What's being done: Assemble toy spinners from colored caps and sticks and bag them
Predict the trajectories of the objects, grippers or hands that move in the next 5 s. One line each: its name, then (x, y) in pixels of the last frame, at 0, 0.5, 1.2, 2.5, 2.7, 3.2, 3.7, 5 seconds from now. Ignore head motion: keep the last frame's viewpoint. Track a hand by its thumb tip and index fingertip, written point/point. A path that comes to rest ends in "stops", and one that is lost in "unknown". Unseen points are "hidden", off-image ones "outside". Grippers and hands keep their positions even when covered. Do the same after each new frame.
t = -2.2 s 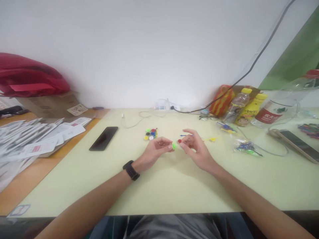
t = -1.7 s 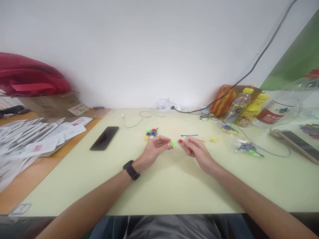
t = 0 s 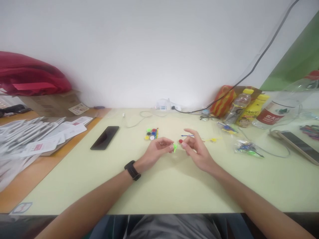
green toy spinner: (175, 147) (175, 147) (176, 147) (177, 149) (178, 149) (176, 150) (188, 161) (209, 131)
left hand: (174, 148)/(174, 145) (174, 148)/(174, 145) (174, 147)/(176, 143) (177, 151)/(176, 151) (177, 151)/(176, 150) (176, 147)/(178, 147) (179, 153)/(178, 151) (178, 152)/(178, 153)
right hand: (183, 145)/(183, 134) (183, 143)/(186, 149) (179, 147)/(182, 142) (178, 152)/(177, 151) (178, 152)/(177, 148) (182, 151)/(178, 152) (186, 153)/(190, 157) (210, 133)/(206, 130)

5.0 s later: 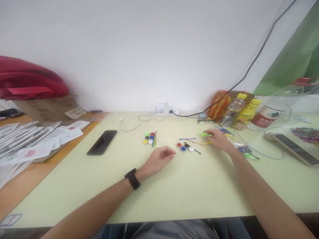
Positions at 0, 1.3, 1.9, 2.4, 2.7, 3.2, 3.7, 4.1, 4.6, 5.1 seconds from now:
blue cap: (183, 149) (183, 149) (177, 153) (174, 156) (173, 156) (172, 157) (172, 155) (170, 150) stops
blue stick: (187, 139) (187, 139) (187, 139) (187, 139) (183, 139) (184, 140) (184, 140) (188, 135) (172, 153) (171, 153)
black cap: (186, 145) (186, 145) (178, 148) stops
white cap: (191, 149) (191, 149) (182, 153) stops
left hand: (176, 156)/(176, 157) (176, 158)/(176, 159) (173, 157)/(177, 152) (175, 160)/(178, 158) (175, 159)/(178, 158) (174, 159)/(175, 157) (175, 158)/(175, 156) (175, 155)/(173, 150) (177, 159)/(177, 150) (175, 154)/(176, 151)
right hand: (207, 136)/(203, 134) (207, 135)/(207, 134) (184, 149)/(181, 151) (192, 140)/(189, 142) (184, 144)/(182, 145) (186, 145)/(184, 144) (184, 145)/(180, 145) (190, 138)/(186, 137) (178, 152)/(175, 150) (179, 153)/(178, 153)

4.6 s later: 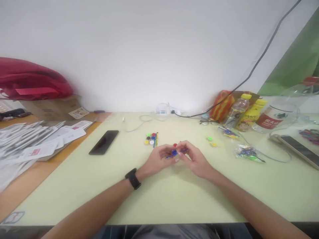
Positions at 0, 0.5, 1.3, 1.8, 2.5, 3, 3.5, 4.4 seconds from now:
blue cap: (174, 153) (173, 152) (176, 151) (173, 150) (172, 147) stops
blue stick: (174, 154) (173, 154) (175, 154) (174, 151) (173, 148) (172, 145) stops
left hand: (179, 160)/(179, 151) (176, 156)/(178, 152) (174, 153)/(176, 149) (173, 151)/(171, 148) (170, 147)/(171, 145) (169, 144)/(170, 143) stops
right hand: (180, 153)/(177, 151) (181, 154)/(180, 154) (184, 149)/(181, 146) (186, 149)/(186, 156) (185, 147)/(187, 149) (188, 143)/(190, 146) (184, 156)/(183, 157) (187, 151)/(185, 153)

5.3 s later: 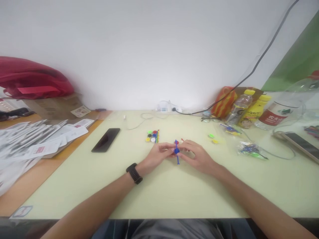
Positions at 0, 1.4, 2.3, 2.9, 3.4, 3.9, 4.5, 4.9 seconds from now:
blue cap: (177, 151) (175, 156) (175, 156) (175, 156) (176, 157) stops
left hand: (175, 150)/(178, 149) (171, 148)/(173, 145) (167, 141)/(169, 144) (178, 159)/(176, 154) (177, 160)/(178, 160) (177, 160)/(177, 156) (170, 144)/(171, 145) (168, 142)/(170, 145)
right hand: (180, 155)/(176, 150) (182, 146)/(180, 143) (189, 148)/(182, 145) (183, 154)/(176, 153) (179, 160)/(178, 161) (179, 157)/(177, 155) (194, 135)/(197, 147) (197, 145)/(196, 148)

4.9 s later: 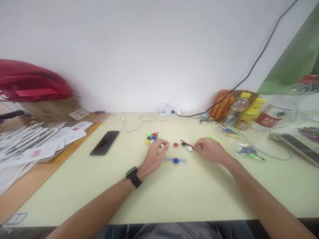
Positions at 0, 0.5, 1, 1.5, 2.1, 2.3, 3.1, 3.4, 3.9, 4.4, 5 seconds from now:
blue cap: (176, 161) (176, 161) (176, 161) (176, 161) (176, 161) (176, 161) (176, 161) (176, 161) (176, 161) (191, 154) (200, 148)
blue stick: (176, 161) (176, 161) (176, 161) (176, 161) (176, 161) (176, 161) (176, 161) (176, 161) (176, 161) (193, 157) (206, 149)
black cap: (183, 143) (183, 143) (183, 143) (183, 144) (176, 148) (175, 147) (173, 146) (175, 148) (169, 145) (167, 144) (176, 156)
black stick: (192, 146) (192, 144) (192, 139) (189, 142) (183, 148) (184, 146) (184, 147) (178, 149) (170, 145) (167, 144) (174, 157)
left hand: (167, 144)/(169, 147) (168, 145)/(170, 148) (169, 145)/(170, 148) (168, 144)/(169, 146) (176, 153)/(179, 145) (175, 151)/(177, 146) (176, 153)/(175, 144) (178, 155)/(178, 146) (172, 147)/(172, 144) (170, 145)/(169, 143) (180, 158)/(181, 156)
right hand: (196, 147)/(195, 150) (196, 148)/(193, 149) (194, 143)/(191, 140) (186, 145)/(182, 143) (180, 151)/(177, 149) (182, 150)/(180, 147) (186, 147)/(177, 143) (182, 152)/(178, 144) (184, 150)/(185, 151) (196, 155)/(193, 158) (179, 158)/(180, 160)

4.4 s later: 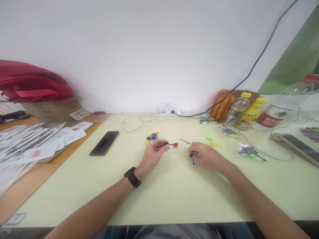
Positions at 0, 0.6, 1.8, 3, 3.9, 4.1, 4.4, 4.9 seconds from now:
blue cap: (191, 155) (200, 149) stops
blue stick: (192, 158) (204, 150) stops
black cap: (167, 144) (176, 157) stops
black stick: (167, 145) (174, 157) (176, 159) stops
red stick: (187, 141) (187, 141) (187, 141) (187, 142) (185, 141) (185, 141) (187, 137) (199, 132)
left hand: (170, 146)/(169, 144) (180, 158)/(181, 157) (173, 148)/(174, 148) (165, 142)/(169, 144) stops
right hand: (196, 156)/(193, 159) (179, 159)/(180, 161) (183, 150)/(182, 150) (192, 145)/(188, 145) (190, 147)/(184, 144) (189, 147)/(184, 145) (191, 143)/(187, 142) (197, 134)/(195, 134)

